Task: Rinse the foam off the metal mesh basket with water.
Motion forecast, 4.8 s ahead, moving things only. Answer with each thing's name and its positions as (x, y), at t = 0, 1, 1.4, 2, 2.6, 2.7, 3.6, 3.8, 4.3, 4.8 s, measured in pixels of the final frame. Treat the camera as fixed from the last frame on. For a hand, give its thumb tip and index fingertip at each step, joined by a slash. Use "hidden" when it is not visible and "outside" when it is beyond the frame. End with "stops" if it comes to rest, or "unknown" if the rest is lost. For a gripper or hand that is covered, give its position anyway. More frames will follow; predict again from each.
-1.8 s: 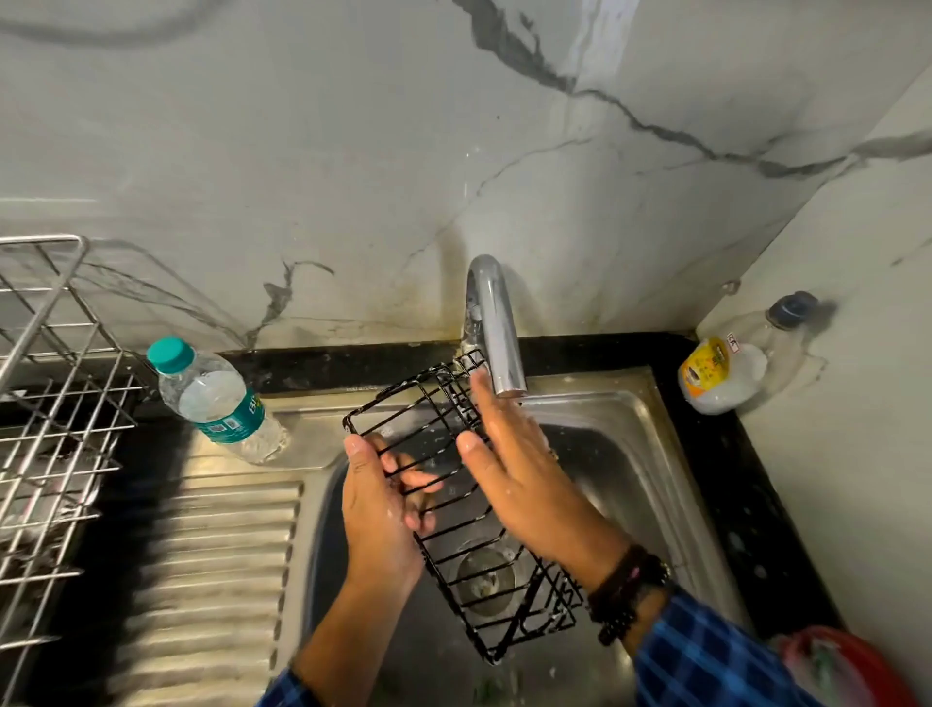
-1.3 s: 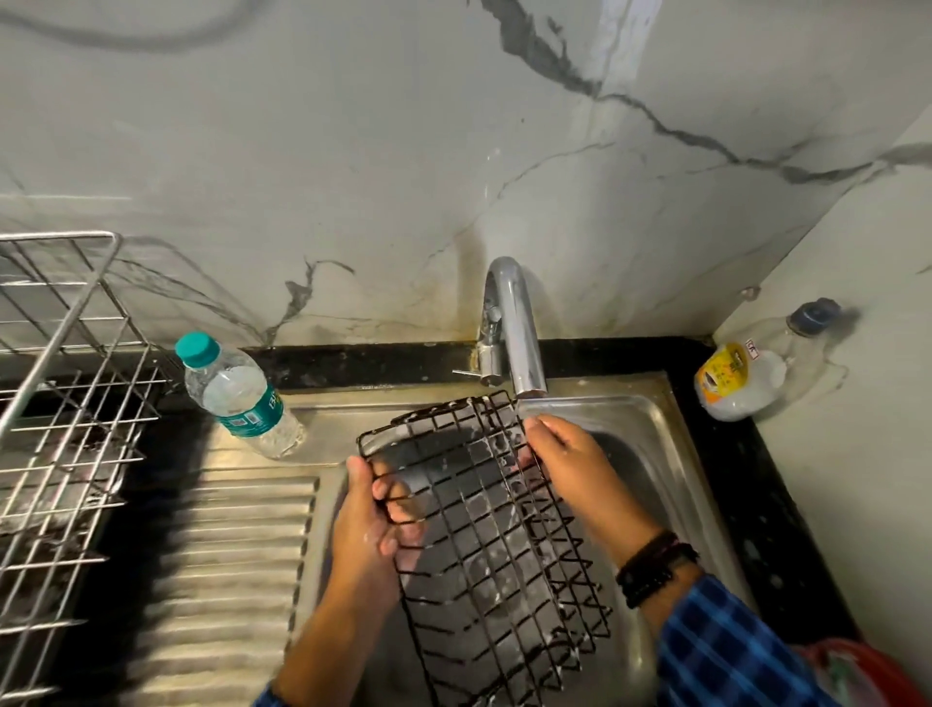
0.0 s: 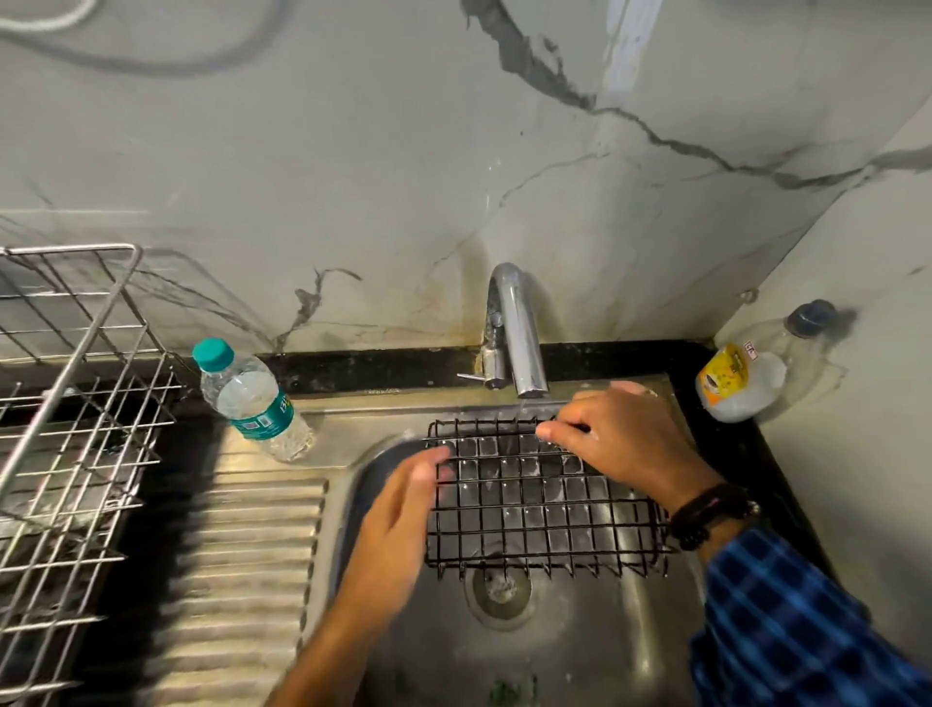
black wire mesh basket: (543, 496) (536, 461) (524, 484) (561, 468) (525, 468) (530, 469) (528, 469) (529, 468) (532, 464) (557, 473)
left hand: (425, 460)/(449, 450) (425, 406)/(437, 397) (423, 425)/(442, 415) (435, 423)/(456, 412) (407, 416)/(428, 402) (411, 419)/(431, 402) (413, 405)/(434, 405) (421, 404)/(440, 404) (434, 385)/(443, 387) (448, 399)/(467, 401)
right hand: (538, 421)/(571, 441) (458, 502)/(465, 433) (599, 447)/(622, 398) (471, 511)/(481, 451) (571, 479)/(607, 416) (585, 483)/(626, 415) (466, 447)/(468, 429) (446, 438)/(492, 463) (470, 459)/(501, 448) (474, 413)/(486, 413)

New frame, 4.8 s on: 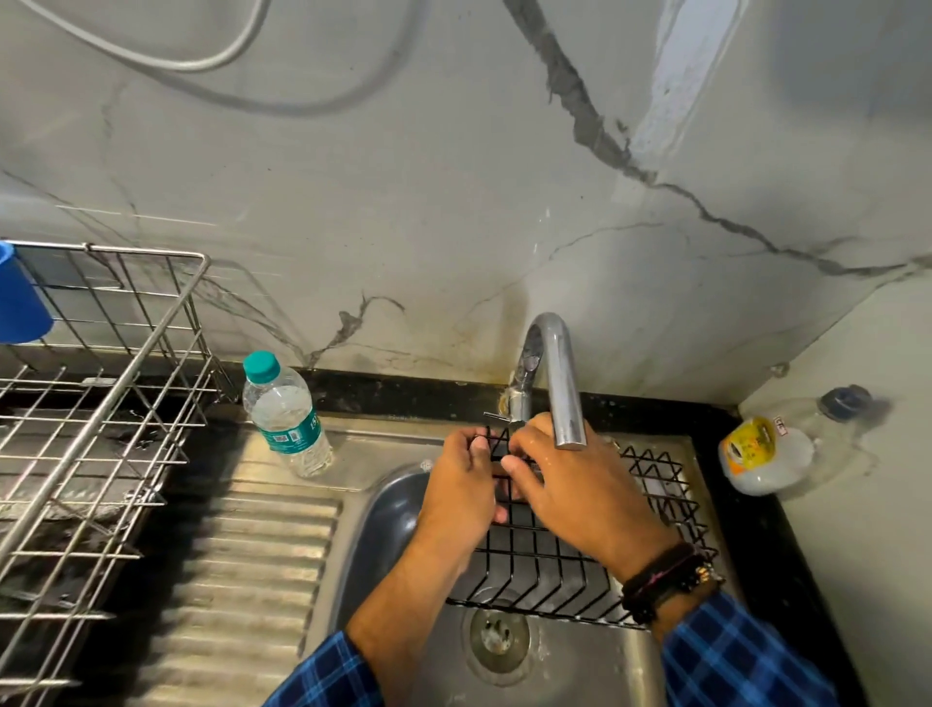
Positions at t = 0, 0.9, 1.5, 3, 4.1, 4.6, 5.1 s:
black wire mesh basket: (582, 528) (487, 521) (526, 536) (542, 558) (583, 482) (535, 491) (506, 505)
left hand: (479, 438)/(497, 441) (386, 448)/(406, 443) (423, 445)/(445, 444) (433, 464)/(456, 463) (466, 400)/(498, 402) (447, 419)/(479, 436) (402, 433)/(425, 435)
right hand: (507, 456)/(515, 457) (511, 490)/(549, 435) (441, 522)/(465, 446) (605, 483)/(598, 464) (515, 536)/(530, 471) (553, 448)/(561, 456) (557, 473)/(567, 434)

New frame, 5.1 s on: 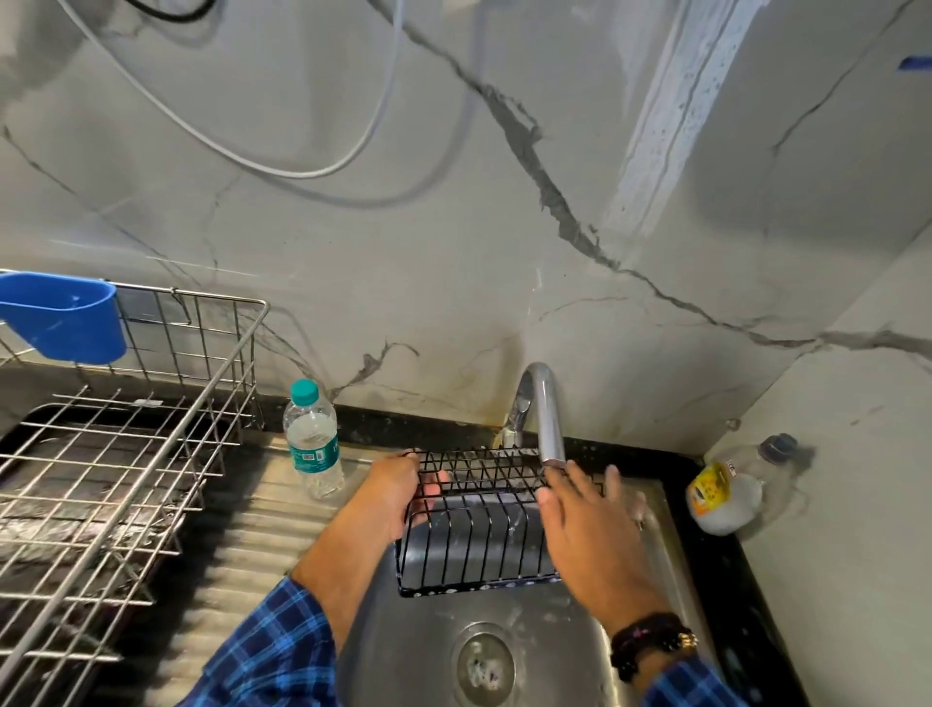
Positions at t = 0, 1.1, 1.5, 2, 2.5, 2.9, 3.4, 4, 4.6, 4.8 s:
black wire mesh basket: (498, 520) (524, 568) (526, 590) (550, 575) (557, 554) (576, 541) (546, 556) (523, 569) (551, 554) (524, 550)
left hand: (413, 456)/(431, 460) (442, 480)/(457, 481) (415, 494)/(417, 479) (475, 473)/(494, 494) (449, 519)/(455, 533) (469, 517)/(486, 522) (481, 492)/(501, 514) (533, 468)/(553, 509) (493, 483)/(512, 523) (478, 472)/(490, 501)
right hand: (541, 489)/(550, 463) (555, 479)/(577, 527) (592, 521)/(601, 548) (630, 531)/(607, 557) (487, 525)/(492, 474) (478, 515)/(462, 491) (519, 484)/(507, 463) (542, 482)/(518, 468) (581, 451)/(582, 480) (587, 448)/(584, 472)

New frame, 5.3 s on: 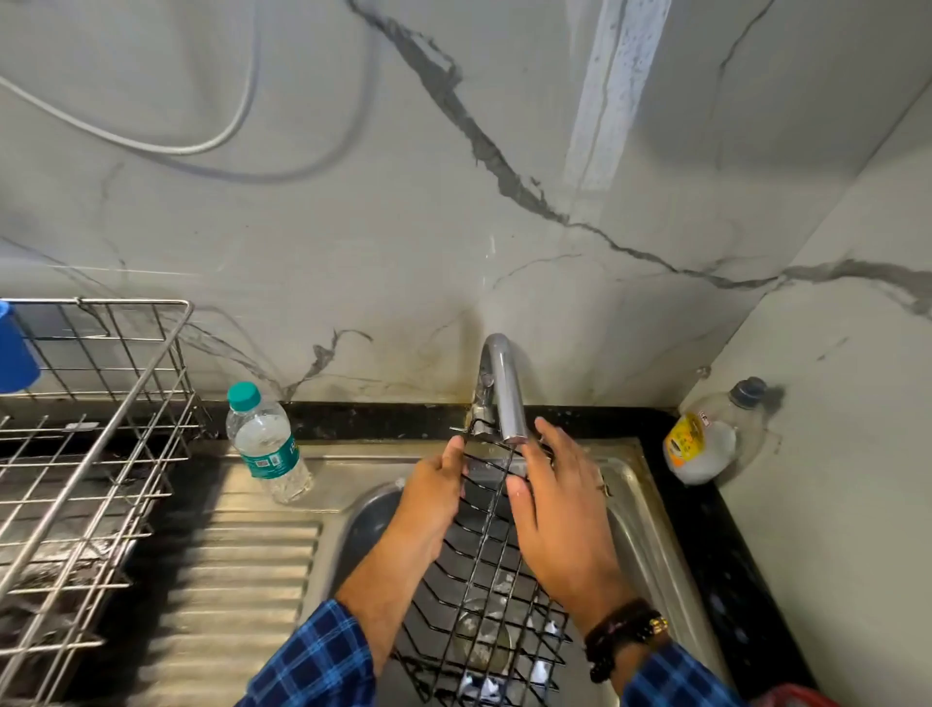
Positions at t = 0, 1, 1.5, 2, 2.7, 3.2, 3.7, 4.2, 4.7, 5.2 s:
black wire mesh basket: (488, 583) (468, 555) (467, 583) (492, 542) (492, 551) (472, 507) (475, 494) (452, 506) (458, 536) (463, 539)
left hand: (455, 433)/(471, 472) (360, 514)/(390, 542) (339, 536)/(375, 566) (408, 567)/(330, 545) (457, 529)/(434, 499) (450, 490)/(419, 494) (454, 471)/(434, 460) (381, 508)/(390, 494) (388, 567)/(399, 574) (391, 553)/(387, 531)
right hand: (513, 474)/(516, 433) (549, 565)/(522, 522) (481, 516)/(487, 530) (481, 479)/(482, 469) (482, 485)/(476, 481) (484, 469)/(482, 436) (465, 507)/(484, 453) (548, 463)/(533, 456) (547, 452)/(543, 442) (506, 458)/(498, 486)

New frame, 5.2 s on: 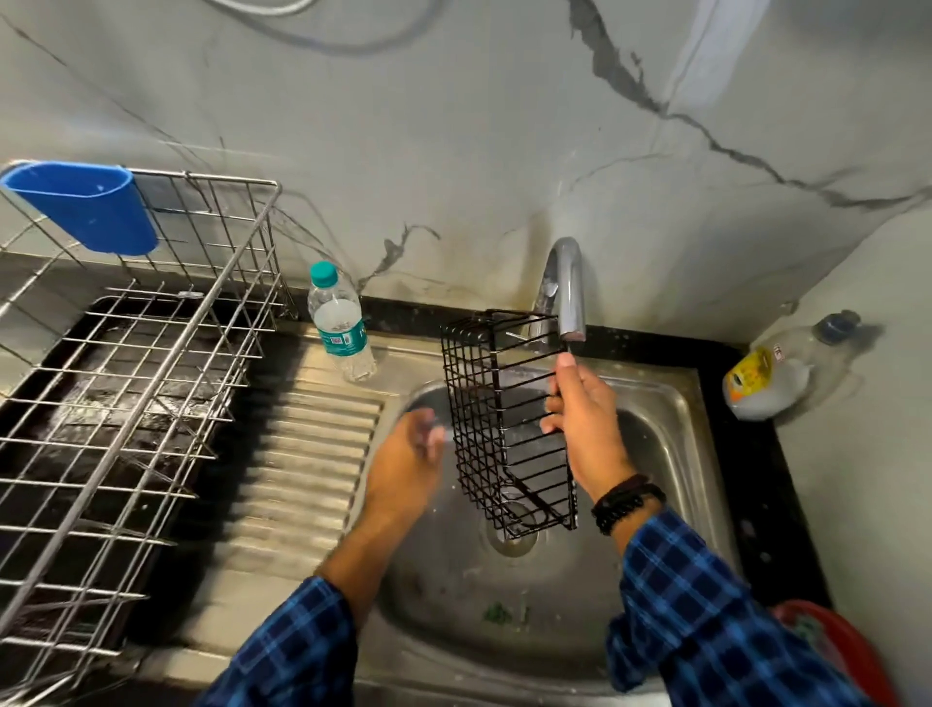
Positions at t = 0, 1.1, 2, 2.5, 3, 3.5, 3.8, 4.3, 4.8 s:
black wire mesh basket: (510, 423) (543, 435) (538, 427) (539, 430) (546, 412) (557, 419) (577, 415) (603, 485) (581, 491)
left hand: (443, 428)/(441, 411) (557, 433)/(532, 430) (498, 398)/(504, 426) (493, 407)/(508, 412) (457, 397)/(453, 374) (477, 433)/(469, 447) (487, 458)/(482, 437) (500, 495)/(509, 484) (474, 503)/(489, 495)
right hand: (560, 357)/(549, 381) (565, 342)/(544, 368) (621, 368)/(622, 408) (518, 361)/(513, 361) (589, 370)/(597, 392) (579, 424)/(592, 420) (617, 420)/(626, 448) (487, 401)/(489, 406) (497, 406)/(498, 418)

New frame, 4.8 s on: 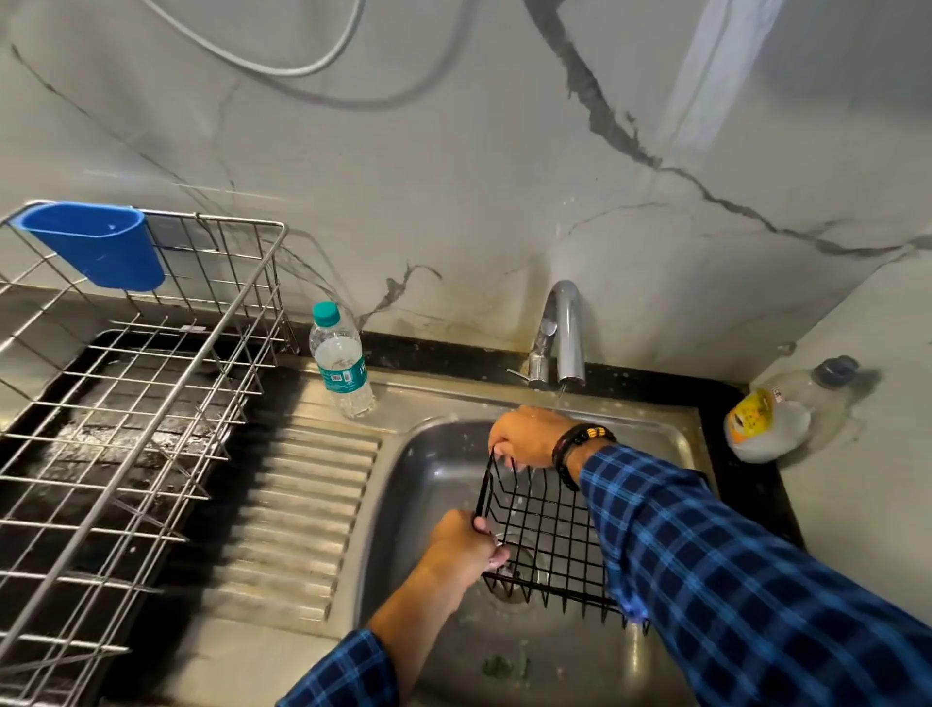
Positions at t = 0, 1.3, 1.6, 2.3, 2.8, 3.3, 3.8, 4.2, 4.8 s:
black wire mesh basket: (582, 536) (523, 510) (564, 492) (499, 536) (487, 532) (535, 515) (611, 522) (629, 524) (610, 487)
left hand: (472, 548)/(488, 540) (454, 448)/(461, 428) (476, 438)/(484, 436) (423, 461)/(422, 483) (412, 455)/(409, 475) (449, 437)/(457, 434) (524, 442)/(547, 433) (535, 440)/(557, 434) (502, 475)/(505, 492)
right hand: (496, 445)/(497, 457) (591, 443)/(588, 449) (638, 411)/(622, 410) (534, 453)/(525, 450) (540, 436)/(540, 443) (627, 480)/(610, 497) (726, 503)/(703, 512) (749, 509)/(725, 521) (720, 487)/(704, 509)

